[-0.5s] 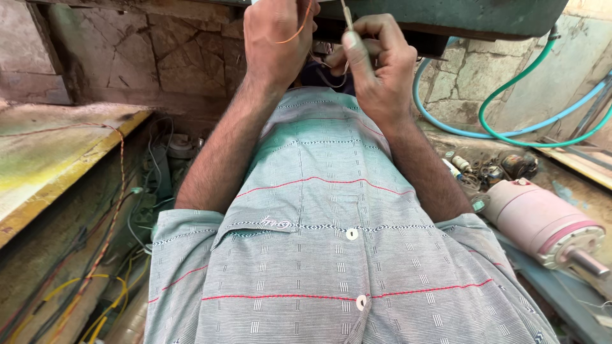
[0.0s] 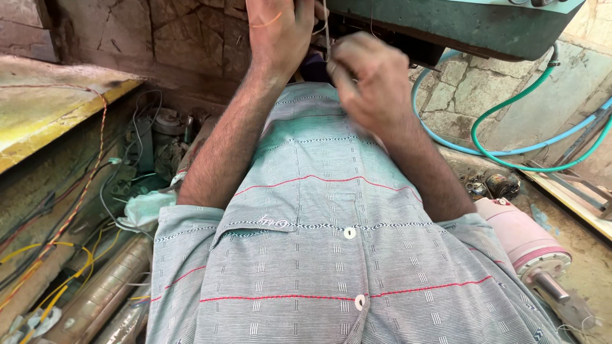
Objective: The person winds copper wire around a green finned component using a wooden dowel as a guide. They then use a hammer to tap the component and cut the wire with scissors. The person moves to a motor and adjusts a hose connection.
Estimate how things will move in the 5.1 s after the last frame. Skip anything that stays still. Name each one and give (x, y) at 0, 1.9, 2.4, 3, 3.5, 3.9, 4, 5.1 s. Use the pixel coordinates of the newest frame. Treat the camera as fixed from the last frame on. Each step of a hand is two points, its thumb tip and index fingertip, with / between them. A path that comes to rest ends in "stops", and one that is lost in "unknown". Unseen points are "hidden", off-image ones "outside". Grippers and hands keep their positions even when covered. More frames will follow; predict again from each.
thin copper wire: (272, 21) (235, 21) (263, 23) (283, 33) (283, 33) (278, 31) (278, 30) (293, 23)
thin wooden dowel: (327, 31) hidden (306, 20) hidden hidden hidden hidden hidden
left hand: outside/(313, 1) outside/(288, 8) outside outside outside outside outside outside
right hand: (337, 64)/(336, 62) (313, 18)/(304, 10) (318, 61)/(313, 58) (320, 17)/(310, 1) (311, 4)/outside (288, 3)/outside (289, 4)/outside outside

